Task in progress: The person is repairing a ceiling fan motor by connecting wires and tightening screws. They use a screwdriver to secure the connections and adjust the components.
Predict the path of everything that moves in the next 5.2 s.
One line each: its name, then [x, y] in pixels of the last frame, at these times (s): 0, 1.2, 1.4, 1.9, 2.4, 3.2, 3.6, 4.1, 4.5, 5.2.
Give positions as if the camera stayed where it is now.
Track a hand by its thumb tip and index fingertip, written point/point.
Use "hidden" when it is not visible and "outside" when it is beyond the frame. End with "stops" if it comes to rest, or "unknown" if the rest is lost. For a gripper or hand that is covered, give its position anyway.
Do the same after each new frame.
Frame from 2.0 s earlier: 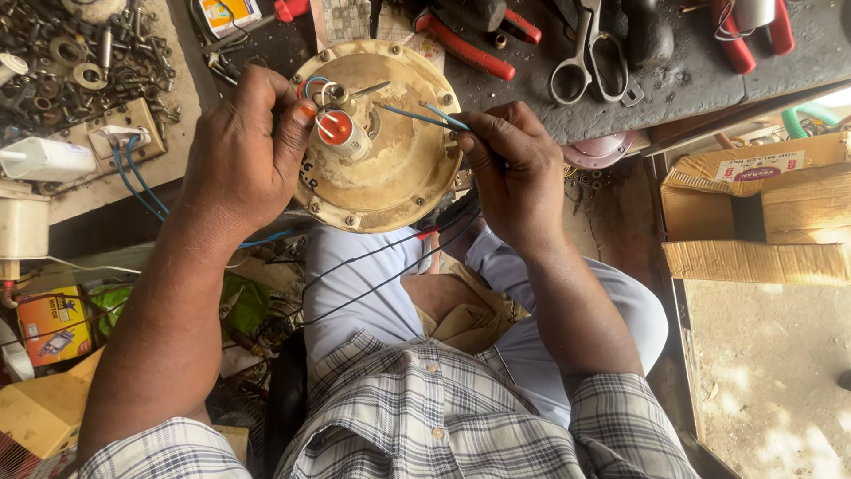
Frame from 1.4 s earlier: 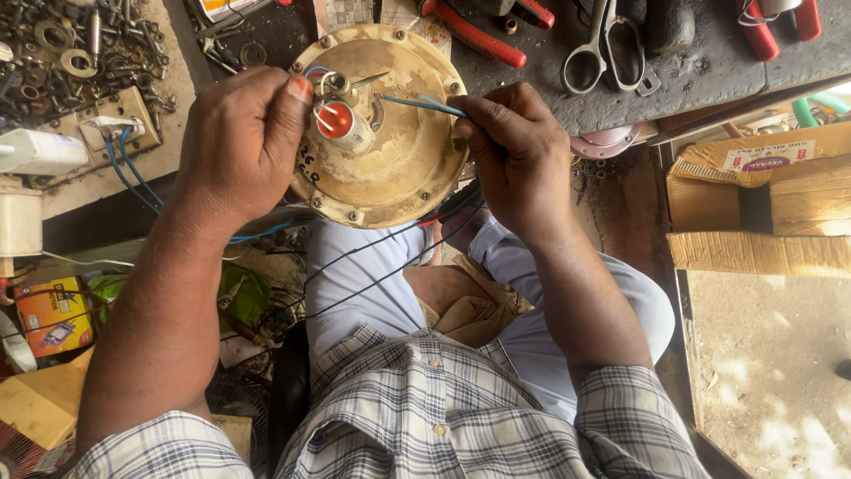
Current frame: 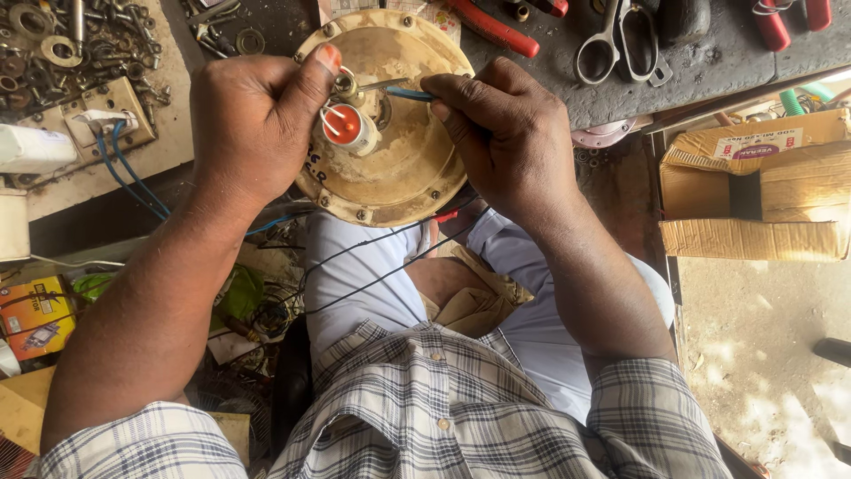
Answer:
beige ceiling fan motor with capacitor: [383, 117] [379, 131] [373, 132] [358, 130] [353, 145] [356, 145] [355, 146] [350, 150] stops
blue and black test lead wires: [415, 94] [401, 105] [392, 103] [381, 103] [382, 110] [385, 113] [380, 114] [375, 116] stops
left hand: [329, 58]/[310, 114] [324, 79]/[315, 118] [317, 73]/[302, 119] [303, 77]/[287, 125] [302, 84]/[283, 138] [306, 89]/[290, 139] [309, 91]/[288, 139] [308, 96]/[289, 139] [309, 98]/[286, 148] [307, 101]/[290, 147]
right hand: [438, 109]/[431, 83] [424, 115]/[416, 89] [416, 116]/[410, 89] [402, 115]/[397, 88] [406, 118]/[400, 94] [407, 121]/[401, 97] [407, 124]/[398, 99] [408, 125]/[395, 100] stops

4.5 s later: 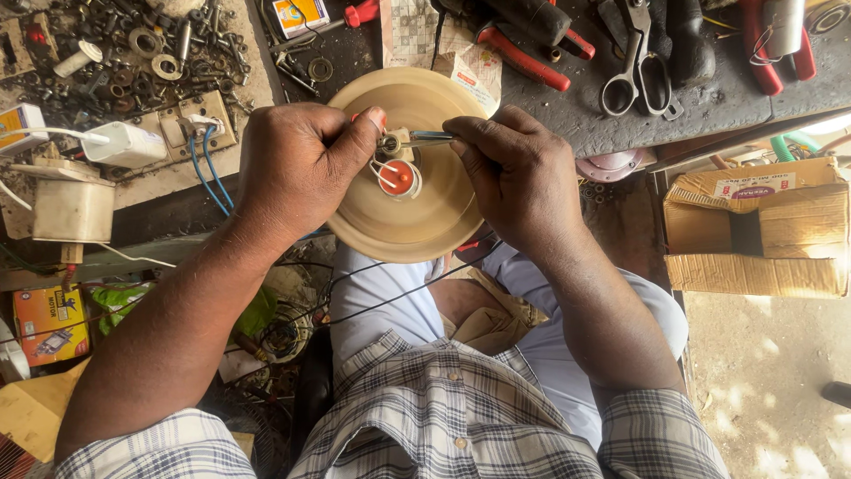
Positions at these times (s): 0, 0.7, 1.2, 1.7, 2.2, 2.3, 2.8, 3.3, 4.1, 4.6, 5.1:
beige ceiling fan motor with capacitor: [408, 165] [407, 167] [404, 167] [405, 168] [406, 170] [405, 169] [404, 170] [405, 170] [417, 192] [443, 220] [436, 160]
blue and black test lead wires: [433, 137] [432, 140] [429, 141] [430, 140] [430, 143] [429, 143] [429, 146] [430, 146] [590, 114] [576, 119] [571, 101]
left hand: [380, 117]/[350, 159] [377, 120]/[353, 159] [375, 120]/[354, 158] [376, 120]/[354, 159] [377, 120]/[356, 159] [377, 120]/[354, 159] [378, 122]/[354, 159] [378, 122]/[352, 162] [390, 148]/[384, 169] [428, 188]/[400, 214] [413, 117]/[409, 147]
right hand: [458, 144]/[450, 124] [457, 147]/[450, 128] [455, 150]/[449, 130] [458, 151]/[449, 131] [454, 153]/[448, 133] [454, 154]/[448, 132] [455, 158]/[448, 136] [454, 156]/[448, 135] [589, 136]/[582, 119] [579, 142]/[570, 122] [576, 130]/[567, 109]

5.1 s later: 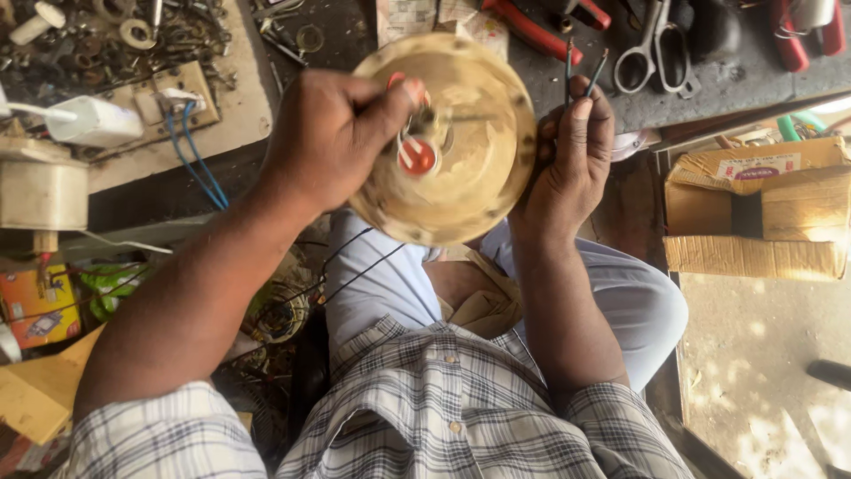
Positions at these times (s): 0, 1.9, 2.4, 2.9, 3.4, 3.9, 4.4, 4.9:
beige ceiling fan motor with capacitor: [436, 138] [430, 102] stops
blue and black test lead wires: [581, 75] [528, 209] [433, 240] [227, 306] outside outside outside outside
left hand: [413, 91]/[407, 124] outside [177, 94]/[134, 45] [282, 298]/[263, 261] [294, 326]/[262, 295] [221, 326]/[246, 320] outside/[211, 447] [270, 451]/[279, 426]
right hand: [585, 107]/[577, 84] [559, 202]/[549, 191] [494, 230]/[476, 219] [325, 273]/[313, 265] outside [55, 476]/[6, 353] [287, 347]/[254, 327] [283, 310]/[281, 302]

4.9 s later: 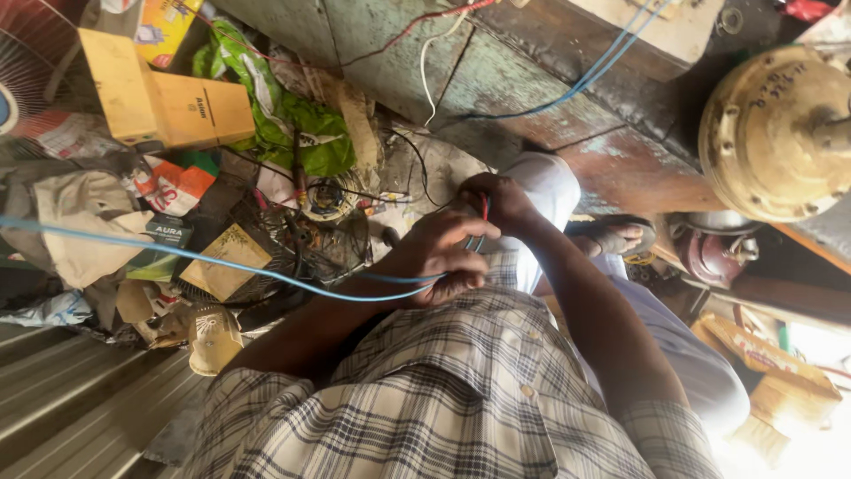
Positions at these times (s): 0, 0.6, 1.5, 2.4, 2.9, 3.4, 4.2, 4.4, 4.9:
beige ceiling fan motor with capacitor: [785, 133] [785, 133] [785, 133] [785, 133] [785, 133] [781, 139] [763, 141] [771, 135] [770, 135]
blue and black test lead wires: [419, 285] [480, 253] [367, 161] [301, 51] [347, 96] [398, 144] stops
left hand: [482, 292]/[475, 279] [537, 298]/[508, 280] [261, 149]/[317, 120] outside unknown
right hand: [455, 195]/[453, 187] [453, 207]/[448, 199] [441, 195]/[440, 188] [585, 238]/[594, 218] [755, 245]/[761, 244] [812, 205]/[822, 202] [788, 206]/[813, 200] [790, 211]/[821, 201] [793, 208]/[821, 198]

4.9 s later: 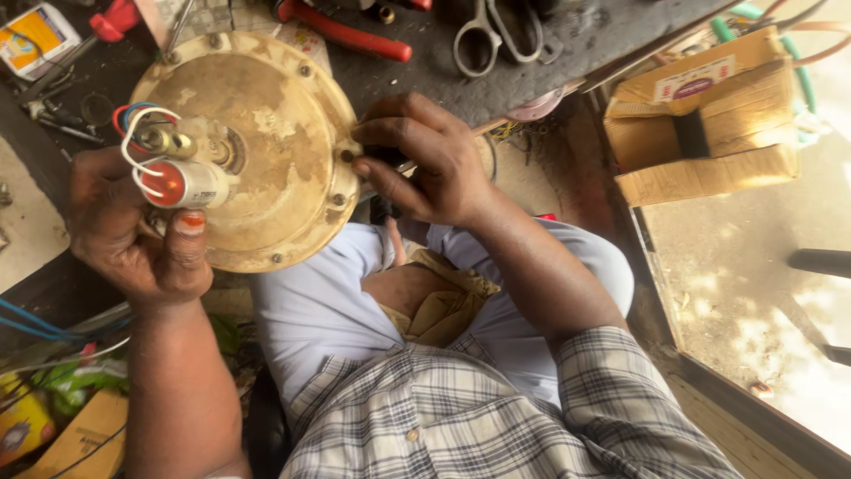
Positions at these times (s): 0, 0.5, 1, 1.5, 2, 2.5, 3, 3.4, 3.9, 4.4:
beige ceiling fan motor with capacitor: [239, 153] [255, 149] [262, 140] [260, 136] [260, 147] [259, 144] [269, 138] [271, 136] [275, 127] [266, 136]
left hand: [199, 222]/[182, 167] [200, 198]/[188, 145] [226, 170]/[207, 138] [229, 176]/[213, 143] [245, 199]/[220, 157] [238, 192]/[209, 157] [247, 190]/[219, 154] [249, 181]/[222, 145] [246, 168]/[218, 141] [242, 175]/[212, 144]
right hand: [358, 166]/[361, 132] [361, 137]/[367, 107] [374, 116]/[381, 91] [380, 120]/[391, 91] [389, 143]/[398, 105] [375, 121]/[386, 91] [391, 127]/[394, 92] [392, 117]/[394, 84] [394, 97]/[401, 69] [383, 98]/[394, 69]

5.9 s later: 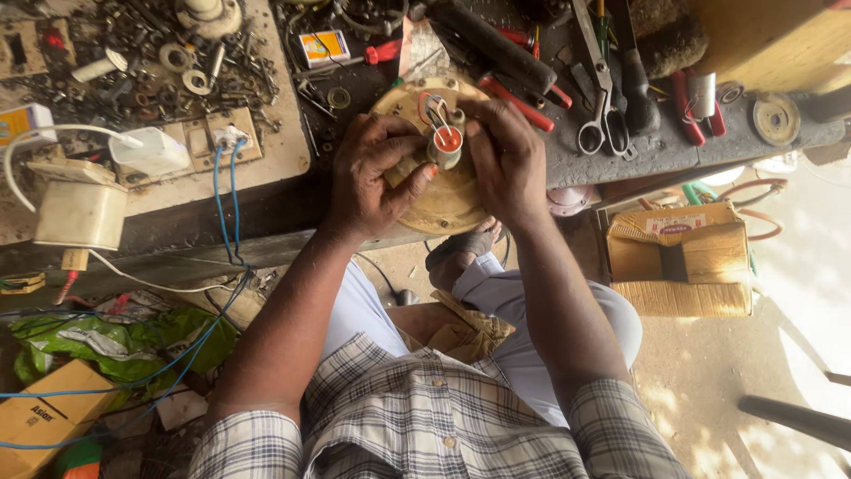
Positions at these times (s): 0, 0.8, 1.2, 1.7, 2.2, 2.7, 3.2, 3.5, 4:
green-handled screwdriver: [398, 81] [398, 81] [398, 81] [398, 81] [352, 82] [508, 31] [456, 10] [481, 7] [488, 61]
left hand: [435, 166]/[428, 141] [439, 161]/[428, 124] [436, 162]/[425, 123] [433, 159]/[421, 126] [432, 157]/[421, 124] [427, 155]/[420, 123] [419, 146]/[416, 117] [429, 151]/[418, 122] [431, 152]/[421, 120]
right hand: [476, 126]/[472, 108] [419, 70]/[393, 65] [414, 84]/[378, 66] [385, 90]/[368, 83] [376, 82]/[369, 71] [511, 23]/outside outside [477, 19]/outside [493, 2]/outside

